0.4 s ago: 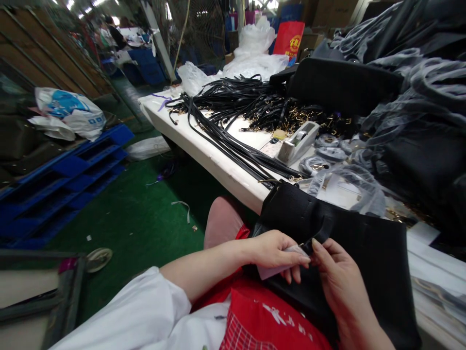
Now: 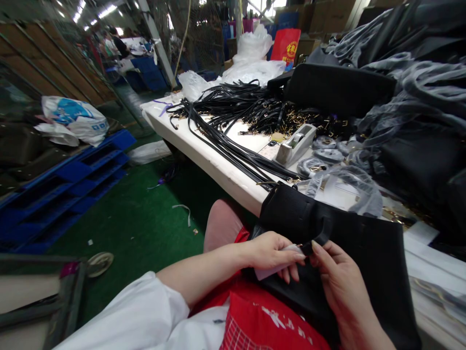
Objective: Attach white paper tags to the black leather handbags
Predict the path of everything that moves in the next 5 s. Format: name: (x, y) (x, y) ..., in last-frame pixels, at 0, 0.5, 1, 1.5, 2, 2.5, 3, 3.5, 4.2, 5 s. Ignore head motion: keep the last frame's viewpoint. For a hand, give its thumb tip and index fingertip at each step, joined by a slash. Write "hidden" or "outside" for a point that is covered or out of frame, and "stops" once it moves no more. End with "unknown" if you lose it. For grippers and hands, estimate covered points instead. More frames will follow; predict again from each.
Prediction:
white paper tag: (279, 263) (282, 262) (288, 257) (291, 259) (289, 264) (289, 267) (291, 264) (284, 253) (290, 261) (292, 269)
left hand: (308, 256)/(303, 268) (307, 251)/(306, 267) (302, 241)/(308, 260) (309, 252)/(309, 266) (313, 256)/(309, 268) (315, 260)/(304, 273) (316, 260)/(313, 270) (307, 241)/(304, 253) (317, 249)/(309, 258) (320, 262)/(315, 272)
right hand: (313, 245)/(314, 253) (318, 243)/(319, 252) (324, 243)/(324, 247) (323, 244)/(323, 250) (322, 244)/(322, 252) (322, 244)/(322, 252) (319, 246)/(319, 252) (313, 255)/(308, 253) (320, 255)/(317, 254) (327, 247)/(325, 256)

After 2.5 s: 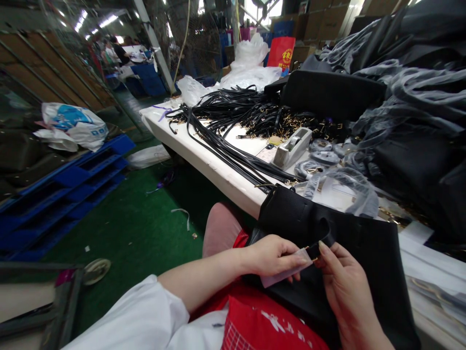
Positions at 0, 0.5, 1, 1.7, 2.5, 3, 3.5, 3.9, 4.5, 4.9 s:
white paper tag: (287, 268) (289, 266) (282, 255) (288, 263) (290, 271) (296, 261) (290, 265) (291, 266) (296, 261) (300, 263)
left hand: (312, 261)/(303, 274) (313, 260)/(312, 271) (304, 242)/(302, 254) (313, 250)/(307, 259) (316, 263)/(313, 273) (316, 261)/(309, 271) (314, 260)/(304, 272) (315, 256)/(312, 267) (316, 258)/(318, 268) (319, 262)/(317, 271)
right hand: (319, 245)/(320, 253) (317, 247)/(317, 254) (310, 257)/(306, 254) (318, 256)/(314, 255) (324, 248)/(323, 257) (328, 249)/(325, 257) (323, 251)/(326, 255) stops

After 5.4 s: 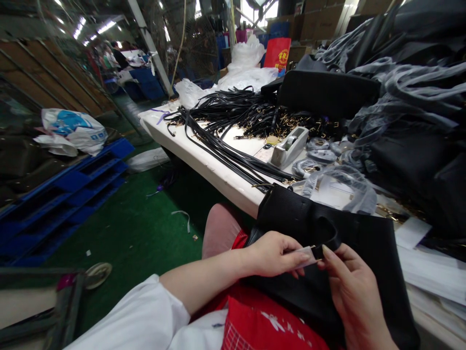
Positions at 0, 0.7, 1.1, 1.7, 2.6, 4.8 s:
black leather handbag: (334, 259) (333, 260) (331, 264) (336, 258) (316, 262) hidden
white paper tag: (297, 259) (296, 259) (296, 262) (305, 234) (307, 233) hidden
left hand: (313, 258)/(311, 268) (322, 250)/(315, 262) (323, 247)/(319, 260) (311, 209)/(321, 217) (307, 231)/(310, 244) unknown
right hand: (323, 249)/(323, 251) (320, 243)/(319, 250) (322, 232)/(323, 245) (307, 253)/(299, 258) (360, 281)/(360, 268) outside

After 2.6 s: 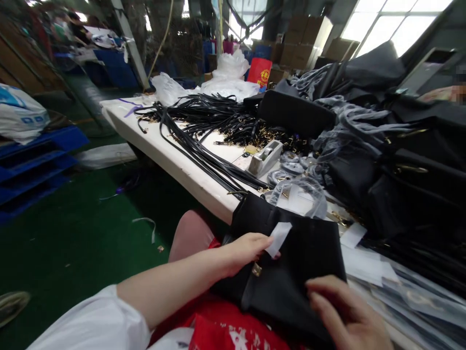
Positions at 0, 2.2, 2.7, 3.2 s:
right hand: (319, 282)/(319, 269) outside (420, 344)/(421, 334) outside/(462, 314)

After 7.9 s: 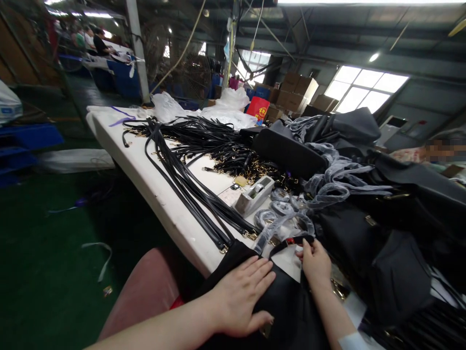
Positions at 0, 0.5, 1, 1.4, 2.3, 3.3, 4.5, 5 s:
black leather handbag: (258, 311) (259, 313) (266, 318) (263, 316) (256, 315) outside outside outside
white paper tag: (355, 309) (355, 309) (355, 309) (355, 309) (355, 309) (355, 309) (361, 319) outside
right hand: (304, 240)/(300, 243) (302, 249)/(297, 242) (282, 277)/(282, 272) (282, 278)/(281, 275) (288, 262)/(282, 257) outside (372, 333)/(364, 322) outside

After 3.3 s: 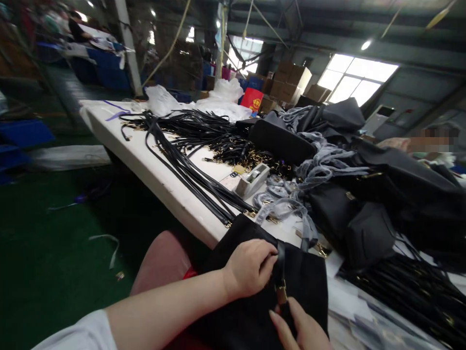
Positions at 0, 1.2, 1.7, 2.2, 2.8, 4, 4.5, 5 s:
white paper tag: (333, 264) (337, 266) (286, 295) (349, 265) (340, 261) stops
white paper tag: hidden hidden hidden hidden (348, 302) (387, 300) (334, 298) (288, 302)
left hand: (276, 259)/(277, 258) (261, 285)/(262, 286) (287, 270)/(288, 284) (284, 296)/(279, 294) (284, 295)/(281, 296) (283, 303)/(282, 303) (284, 289)/(285, 282) (287, 302)/(279, 304)
right hand: (273, 310)/(271, 310) (344, 273)/(339, 269) (303, 288)/(296, 289) (369, 272)/(368, 271) (368, 315)/(358, 304) (399, 311)/(392, 315) (347, 301)/(340, 308) (336, 288)/(333, 284)

